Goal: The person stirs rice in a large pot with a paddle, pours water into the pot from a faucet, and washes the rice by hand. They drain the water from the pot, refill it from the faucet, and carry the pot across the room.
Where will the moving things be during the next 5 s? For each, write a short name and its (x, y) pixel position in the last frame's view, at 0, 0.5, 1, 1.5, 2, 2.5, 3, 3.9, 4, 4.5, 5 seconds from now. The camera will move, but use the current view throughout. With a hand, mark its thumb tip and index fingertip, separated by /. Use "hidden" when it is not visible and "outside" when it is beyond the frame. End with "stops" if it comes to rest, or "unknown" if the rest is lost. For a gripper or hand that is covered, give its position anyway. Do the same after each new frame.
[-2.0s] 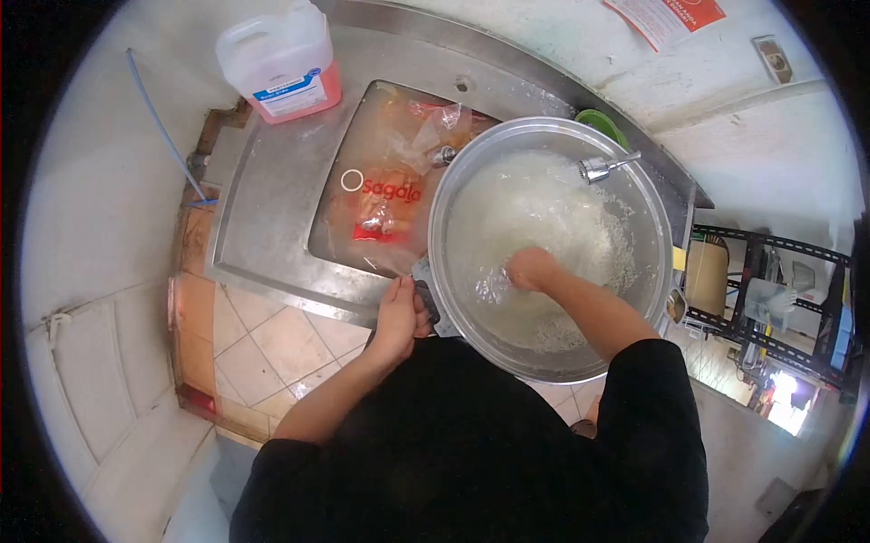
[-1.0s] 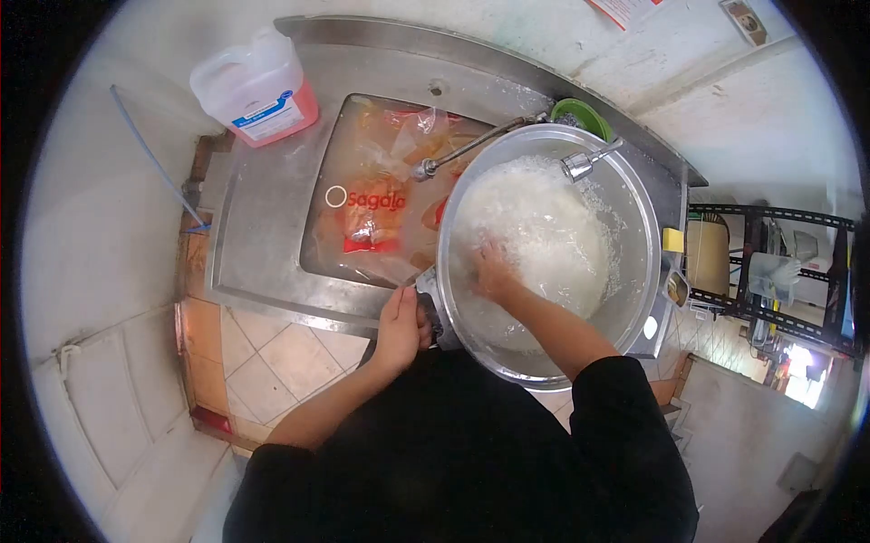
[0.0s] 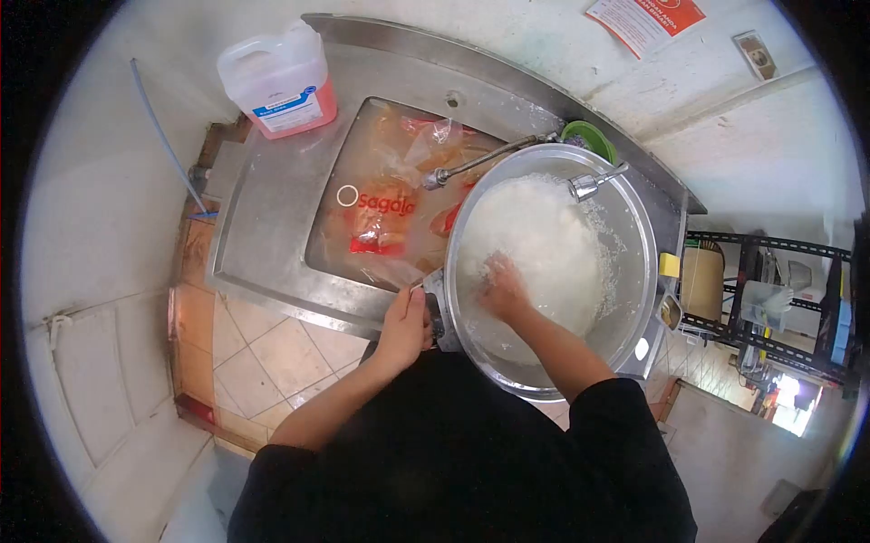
right hand: (481, 289)/(489, 257) (481, 299)/(476, 287) (485, 275)/(484, 269) (521, 202)/(543, 193) (489, 234)/(506, 208) (521, 209)/(544, 203) (485, 232)/(507, 205) (548, 224)/(566, 211) (528, 229)/(546, 210) (487, 224)/(501, 205) (469, 269)/(471, 248)

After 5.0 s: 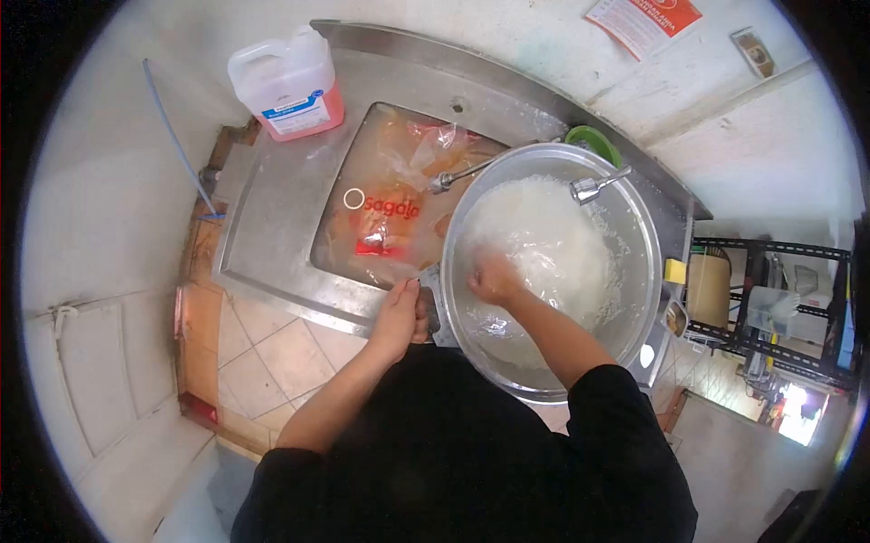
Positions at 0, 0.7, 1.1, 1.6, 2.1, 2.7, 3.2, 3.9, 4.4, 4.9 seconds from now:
right hand: (472, 272)/(474, 251) (478, 244)/(492, 220) (509, 322)/(501, 302) (529, 289)/(530, 286) (539, 284)/(548, 261) (469, 260)/(463, 251) (544, 263)/(555, 239) (496, 279)/(494, 262) (500, 257)/(504, 244) (479, 313)/(467, 295)

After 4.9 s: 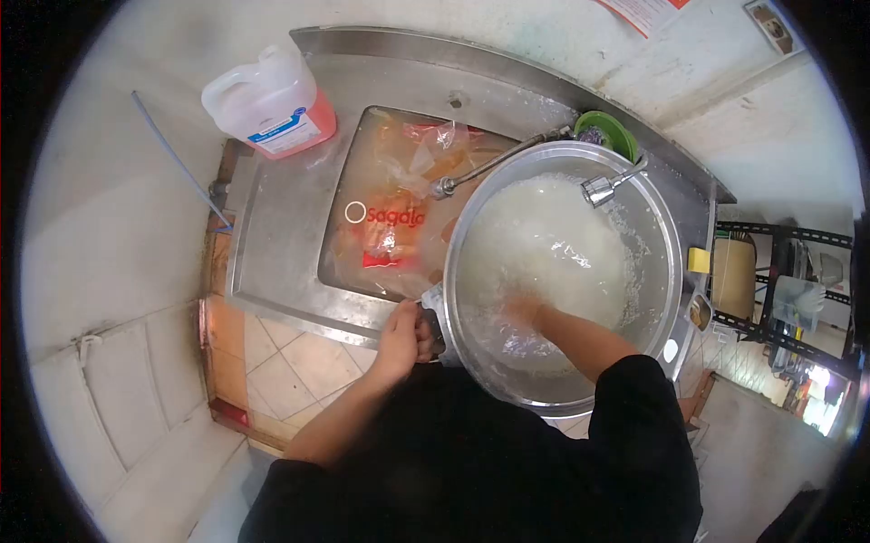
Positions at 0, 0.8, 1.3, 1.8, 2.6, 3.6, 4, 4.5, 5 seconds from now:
large metal pot of rice: (563, 278) (560, 284) (560, 283) (564, 281) (564, 290) (562, 298) (564, 298) (578, 301) (573, 288)
left hand: (410, 298)/(416, 317) (413, 298)/(414, 317) (411, 297)/(414, 316) (417, 301)/(419, 323) (414, 299)/(415, 321) (419, 307)/(415, 320) (416, 304)/(415, 323) (422, 313)/(425, 330) (419, 318)/(429, 332)
right hand: (493, 320)/(480, 301) (570, 256)/(596, 242) (581, 254)/(602, 267) (578, 255)/(597, 266) (510, 283)/(512, 269) (530, 248)/(552, 229) (510, 260)/(519, 239) (532, 259)/(535, 246) (625, 284)/(613, 264)

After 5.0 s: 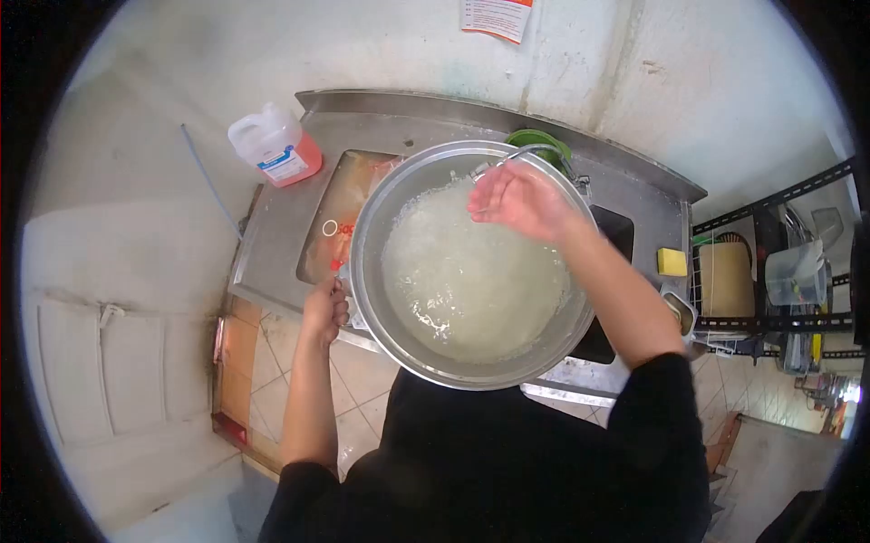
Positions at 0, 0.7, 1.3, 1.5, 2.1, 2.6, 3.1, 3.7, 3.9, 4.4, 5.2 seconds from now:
large metal pot of rice: (474, 265) (495, 268) (501, 268) (497, 269) (470, 263) (447, 255) (437, 253) (447, 251) (447, 250) (447, 252) (449, 260)
left hand: (332, 275)/(336, 285) (348, 267)/(354, 282) (355, 271)/(364, 287) (352, 277)/(360, 292) (338, 285)/(342, 298) (331, 283)/(334, 298) (333, 285)/(335, 302) stops
right hand: (481, 227)/(479, 219) (481, 242)/(485, 217) (506, 242)/(521, 227) (505, 236)/(522, 223) (481, 226)/(513, 215) (440, 268)/(453, 243) (433, 251)/(440, 220) (438, 250)/(447, 224) (416, 269)/(416, 246) (431, 328)/(425, 323) (459, 174)/(444, 183)

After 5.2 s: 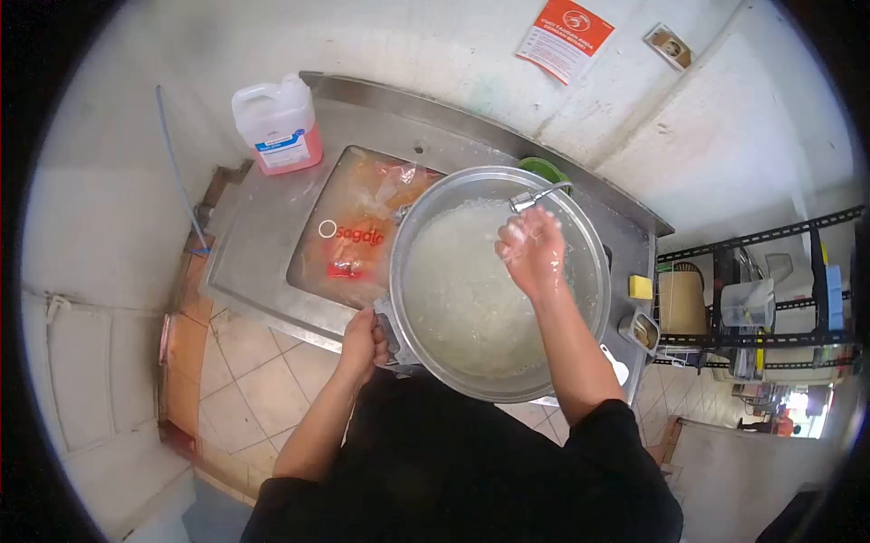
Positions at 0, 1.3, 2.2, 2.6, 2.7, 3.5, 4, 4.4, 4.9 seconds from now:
right hand: (539, 209)/(524, 216) (454, 306)/(451, 287) (463, 326)/(461, 316) (454, 328)/(449, 315) (455, 320)/(451, 305) (441, 294)/(436, 276) (456, 309)/(457, 309) (538, 192)/(546, 222) (507, 264)/(509, 264)

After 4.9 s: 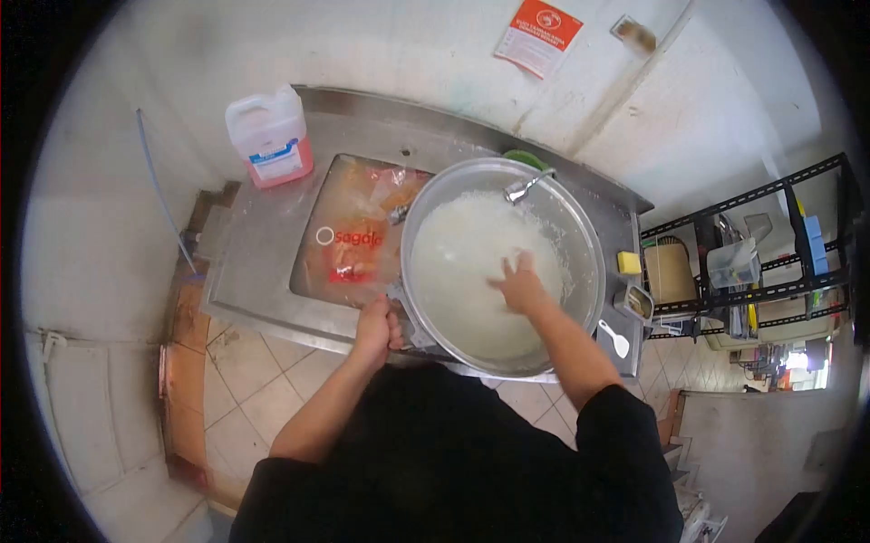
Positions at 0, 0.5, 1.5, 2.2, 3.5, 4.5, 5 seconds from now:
large metal pot of rice: (503, 267) (498, 265) (483, 273) (496, 275) (510, 274) (491, 258) (483, 255)
white plastic rice paddle: (617, 341) (617, 341) (617, 341) (617, 341) (640, 323) (503, 197) (483, 211)
right hand: (510, 246)/(511, 246) (475, 266)/(487, 260) (545, 173)/(534, 159) (625, 295)/(624, 287) (639, 340)/(638, 334) (519, 213)/(526, 217) (506, 223)/(507, 223)

